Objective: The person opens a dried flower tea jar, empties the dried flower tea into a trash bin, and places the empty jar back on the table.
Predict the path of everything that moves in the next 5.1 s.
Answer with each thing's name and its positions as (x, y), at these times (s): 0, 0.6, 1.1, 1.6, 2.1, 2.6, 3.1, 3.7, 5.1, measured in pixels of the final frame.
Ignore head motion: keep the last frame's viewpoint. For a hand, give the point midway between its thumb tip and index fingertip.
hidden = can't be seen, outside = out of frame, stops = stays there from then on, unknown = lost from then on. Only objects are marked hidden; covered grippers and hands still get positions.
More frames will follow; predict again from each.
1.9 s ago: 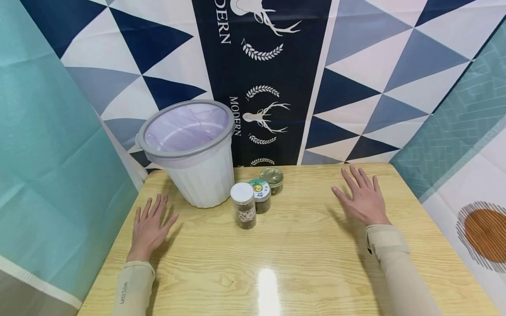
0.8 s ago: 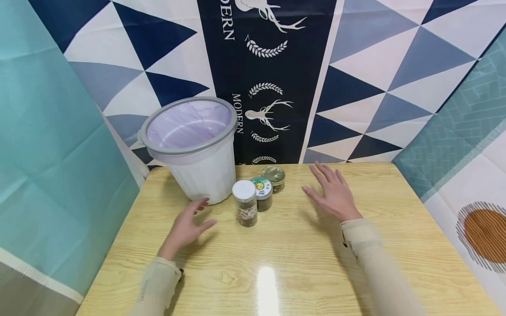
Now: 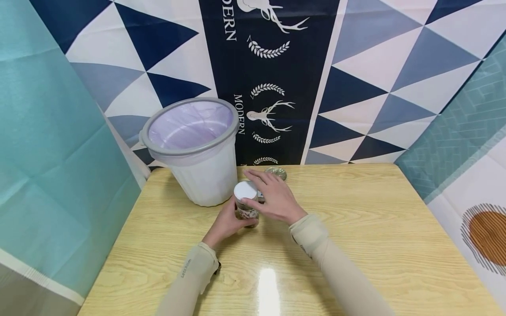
white round jar lid: (245, 190) (256, 191) (261, 192) (263, 196) stops
left hand: (260, 206) (259, 209) (261, 212) (262, 213) (264, 216) (258, 217) stops
right hand: (251, 185) (256, 186) (261, 188) (263, 191) (262, 196) (256, 193) (259, 196) (261, 193) (262, 194)

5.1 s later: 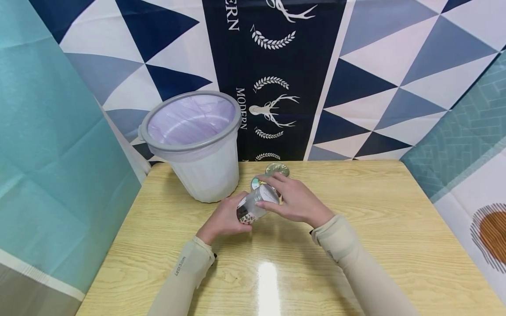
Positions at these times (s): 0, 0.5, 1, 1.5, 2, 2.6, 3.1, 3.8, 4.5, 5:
tall clear flower tea jar: (253, 205) (254, 205) (254, 206) (254, 205) (255, 205) (248, 200) (247, 201) (248, 202) (226, 182) (179, 138)
white round jar lid: (268, 195) (269, 195) (270, 196) (271, 195) (275, 195) (292, 188) (312, 194) (309, 206) (309, 208) hidden
left hand: (261, 215) (261, 215) (261, 215) (262, 215) (261, 216) (254, 211) (253, 211) (254, 212) (233, 190) (187, 144)
right hand: (265, 192) (266, 193) (266, 195) (266, 193) (274, 199) (295, 188) (313, 192) (314, 206) (295, 164) (223, 131)

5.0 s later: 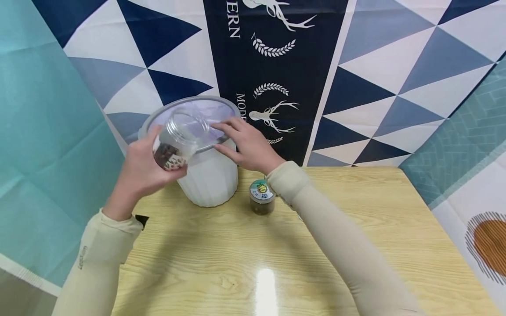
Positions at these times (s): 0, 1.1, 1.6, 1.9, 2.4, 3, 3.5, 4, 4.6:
tall clear flower tea jar: (179, 142) (161, 97) (170, 95) (170, 93) (168, 92) stops
left hand: (187, 148) (164, 105) (168, 100) (167, 94) (165, 89) (161, 81) stops
right hand: (223, 135) (227, 155) (231, 155) stops

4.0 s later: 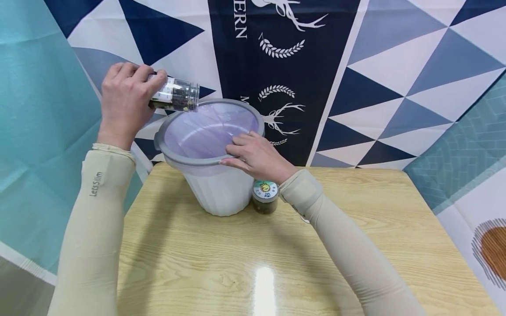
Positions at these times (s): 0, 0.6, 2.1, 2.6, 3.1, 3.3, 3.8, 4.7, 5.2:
left hand: (163, 83) (166, 81) (169, 75) (170, 77) (170, 76) (170, 78) (173, 77) (175, 76) (178, 77)

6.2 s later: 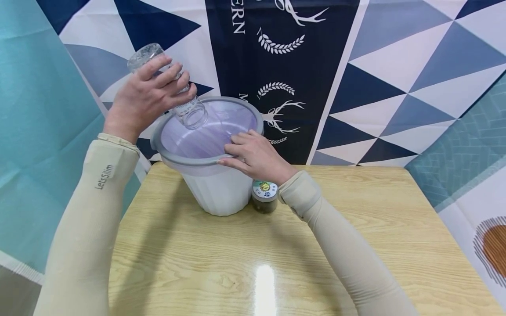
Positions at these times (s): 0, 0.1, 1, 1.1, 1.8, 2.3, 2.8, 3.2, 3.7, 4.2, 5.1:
tall clear flower tea jar: (170, 86) (169, 86) (169, 89) (170, 91) (160, 110) (148, 146) (175, 196) (177, 212) (185, 214) stops
left hand: (181, 78) (181, 79) (180, 80) (178, 81) (168, 112) (171, 148) (196, 196) (198, 208) (203, 213) (200, 212) (197, 212)
right hand: (237, 161) (237, 161) (236, 161) (236, 162) (227, 155) (218, 146) (188, 205) (187, 222) (193, 222) stops

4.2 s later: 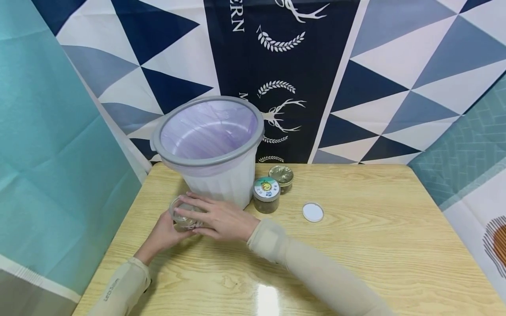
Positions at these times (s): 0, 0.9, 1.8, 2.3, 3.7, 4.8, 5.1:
short jar with green and white cartoon lid: (266, 195) (266, 195) (266, 195) (268, 194) (280, 188) (288, 195) (288, 196)
left hand: (202, 212) (198, 212) (264, 211) (279, 202) (287, 191) (290, 185) (294, 185)
right hand: (193, 222) (194, 220) (293, 174) (283, 196) (287, 191) (295, 198) (295, 199)

